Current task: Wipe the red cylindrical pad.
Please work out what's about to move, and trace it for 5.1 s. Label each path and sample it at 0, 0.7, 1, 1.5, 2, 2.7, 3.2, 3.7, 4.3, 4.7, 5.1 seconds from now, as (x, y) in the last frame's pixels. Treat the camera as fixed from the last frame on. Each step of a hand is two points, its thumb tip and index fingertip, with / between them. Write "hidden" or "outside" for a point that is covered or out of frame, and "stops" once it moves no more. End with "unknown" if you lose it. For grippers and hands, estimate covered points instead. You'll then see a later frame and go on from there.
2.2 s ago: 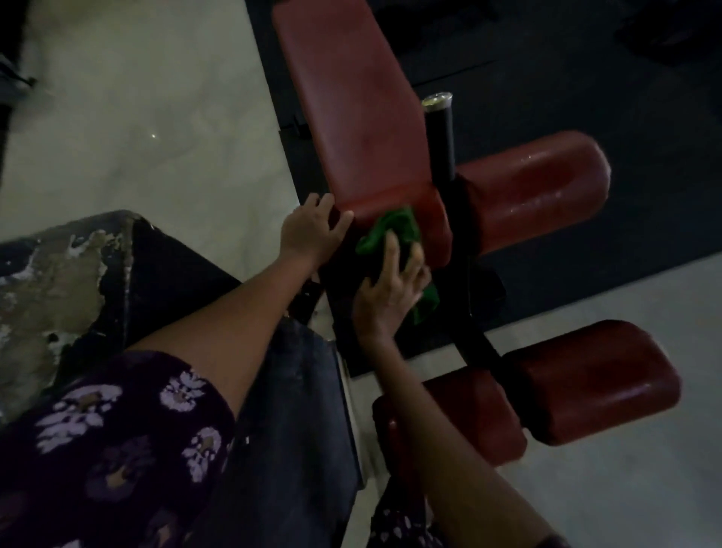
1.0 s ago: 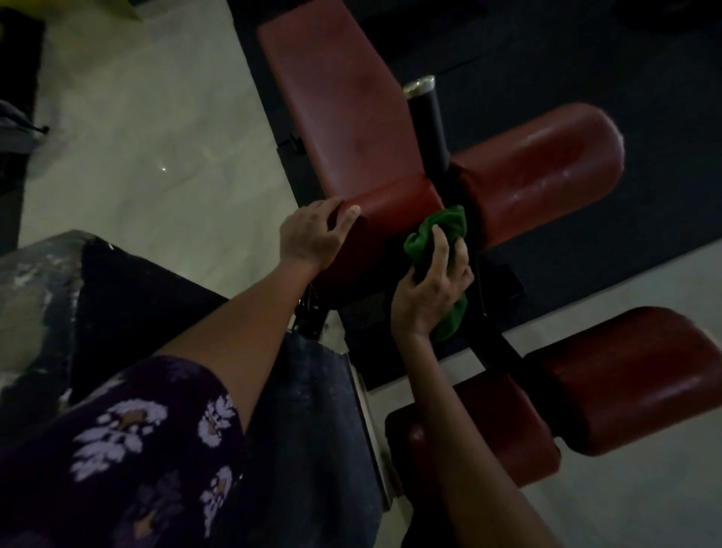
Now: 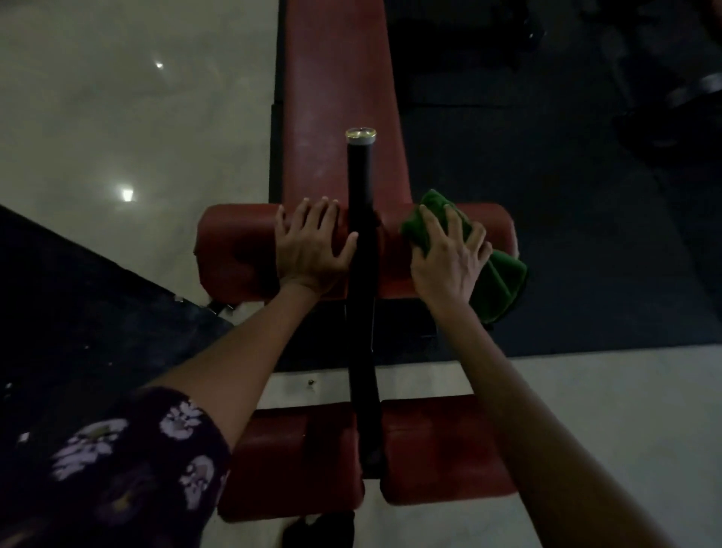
green cleaning cloth: (468, 255) (450, 240) (502, 229) (492, 268) (477, 274) (504, 257) (458, 282) (504, 261) (497, 209) (482, 254) (476, 330)
left hand: (352, 236)/(329, 216) (348, 231)/(330, 204) (347, 229)/(327, 203) (347, 230)/(327, 205) (337, 226)/(328, 203) (340, 226)/(329, 205) (337, 227)/(328, 203) (339, 227)/(328, 205) (341, 228)/(330, 205) (342, 228)/(330, 210) (356, 266)/(331, 226)
right hand: (420, 245)/(426, 206) (422, 217)/(419, 187) (451, 199)/(459, 190) (462, 287)/(435, 271) (430, 307)/(405, 298) (500, 222)/(500, 185) (442, 294)/(484, 270) (498, 273)/(523, 243) (430, 201)/(429, 183) (429, 258)/(407, 221) (474, 304)/(446, 273)

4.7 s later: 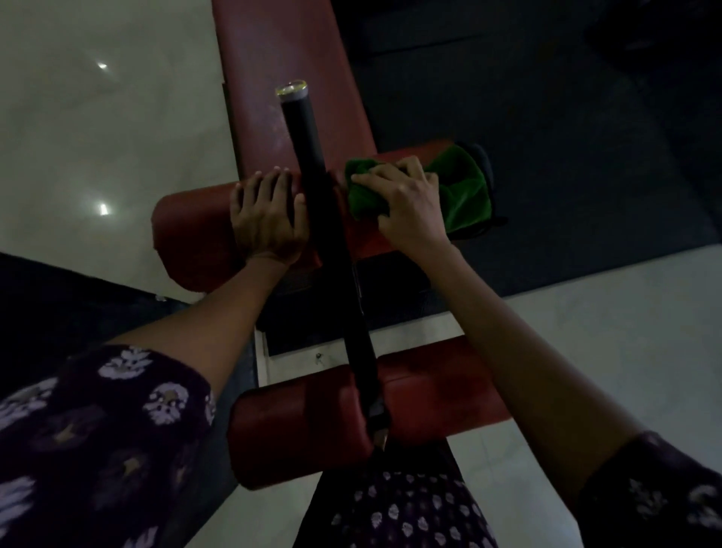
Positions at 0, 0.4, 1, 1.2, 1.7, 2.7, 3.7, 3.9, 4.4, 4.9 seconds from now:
green cleaning cloth: (440, 192) (445, 269) (548, 422) (539, 436) (501, 394) (469, 421) (394, 459) (451, 452) (482, 435) (500, 428)
left hand: (296, 194)/(282, 178) (317, 230)/(285, 194) (407, 400)/(384, 368) (406, 398)/(384, 371) (396, 398)/(381, 367) (387, 395)/(381, 366) (393, 395)/(385, 368) (411, 409)/(391, 366) (416, 414)/(401, 370) (416, 412)/(400, 369)
right hand: (388, 207)/(360, 173) (437, 244)/(407, 219) (536, 401)/(500, 367) (537, 411)/(508, 374) (477, 403)/(485, 357) (434, 431)/(420, 386) (387, 467)/(409, 445) (454, 451)/(477, 439) (489, 434)/(506, 426) (503, 425)/(525, 420)

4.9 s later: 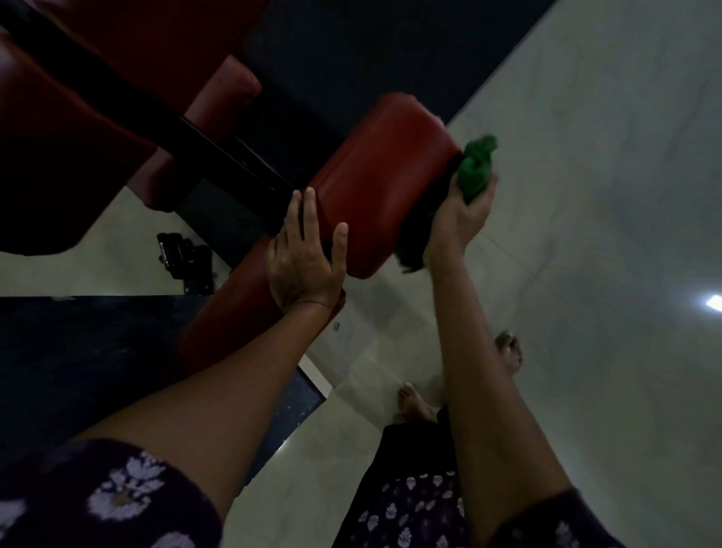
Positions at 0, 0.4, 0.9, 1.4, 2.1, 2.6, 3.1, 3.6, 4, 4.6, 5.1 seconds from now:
green cleaning cloth: (460, 186) (384, 227) (393, 194) (421, 94) (381, 116) (366, 129) (336, 152) (336, 141) (340, 126) (244, 280) (233, 300)
left hand: (339, 219)/(305, 193) (325, 217)/(307, 194) (328, 220)/(305, 196) (327, 221)/(289, 201) (325, 217)/(282, 207) (315, 213)/(277, 215) (344, 207)/(349, 261) (333, 191)/(345, 257) (333, 191)/(348, 256) (274, 272)/(307, 322) (263, 265)/(309, 326)
right hand: (457, 178)/(483, 158) (393, 228)/(401, 181) (410, 189)/(407, 133) (343, 125)/(335, 101) (364, 127)/(325, 144) (355, 149)/(321, 167) (321, 174)/(290, 193) (318, 169)/(300, 185) (326, 153)/(300, 172) (245, 277)/(217, 302) (233, 295)/(211, 334)

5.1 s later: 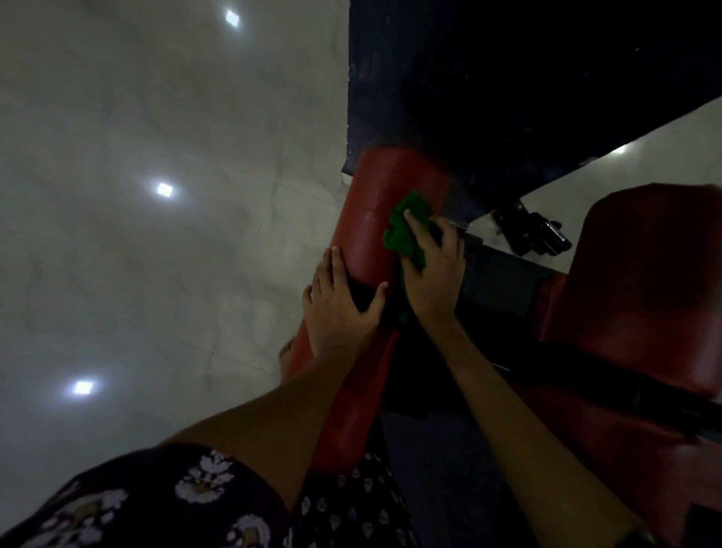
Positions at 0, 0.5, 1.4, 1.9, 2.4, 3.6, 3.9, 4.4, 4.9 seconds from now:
green cleaning cloth: (406, 237) (398, 247) (369, 179) (367, 207) (394, 247) (434, 179) (421, 285) (449, 216) (427, 155)
left hand: (385, 281)/(333, 244) (377, 313)/(325, 281) (377, 340)/(330, 305) stops
right hand: (407, 243)/(411, 201) (393, 253)/(370, 214) (331, 220)/(315, 219) (340, 258)/(310, 252) (337, 263)/(311, 244) (428, 186)/(449, 157) (412, 289)/(428, 270) (439, 217)/(461, 217) (420, 155)/(440, 127)

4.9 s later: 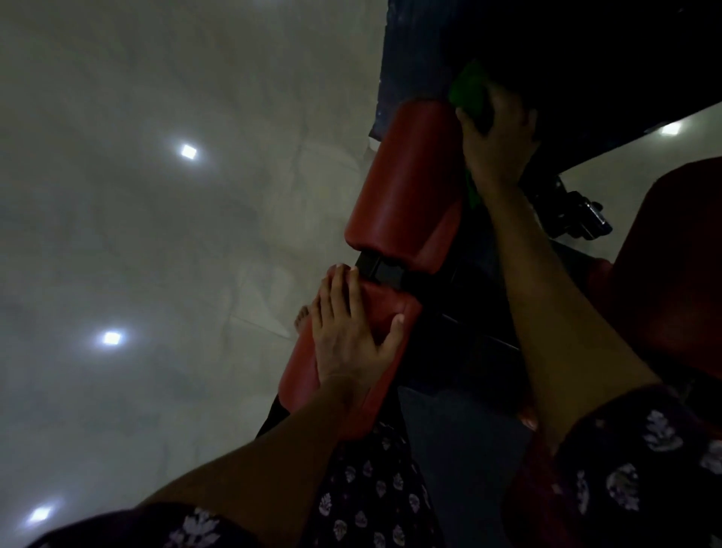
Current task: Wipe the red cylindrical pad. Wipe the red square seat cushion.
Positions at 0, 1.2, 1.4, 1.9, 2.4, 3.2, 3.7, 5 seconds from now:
green cleaning cloth: (470, 111) (420, 243) (428, 305) outside outside outside outside outside
left hand: (396, 310)/(349, 270) (399, 314)/(351, 269) (390, 319)/(349, 270) (378, 481)/(384, 431) outside outside outside outside
right hand: (462, 109)/(489, 78) (421, 271)/(420, 227) (421, 289)/(418, 277) outside/(530, 512) outside outside outside outside

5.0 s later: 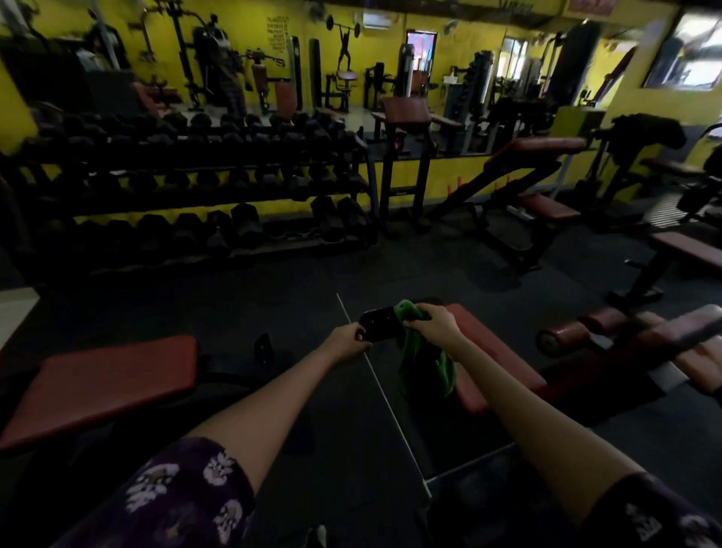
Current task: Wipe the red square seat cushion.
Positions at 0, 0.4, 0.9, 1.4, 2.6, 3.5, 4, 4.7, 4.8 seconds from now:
green cleaning cloth: (424, 355) (417, 287) (436, 251) (457, 233) (444, 312) (459, 321) stops
left hand: (369, 344)/(363, 334) (378, 268)/(375, 264) (405, 230)/(404, 227) (439, 218)/(442, 215) (435, 299)/(440, 298) (439, 308)/(444, 305) (434, 309)/(439, 304) stops
right hand: (405, 321)/(407, 311) (407, 261)/(413, 257) (431, 229)/(436, 227) (457, 215)/(464, 215) (438, 305)/(448, 304) (446, 309)/(456, 306) stops

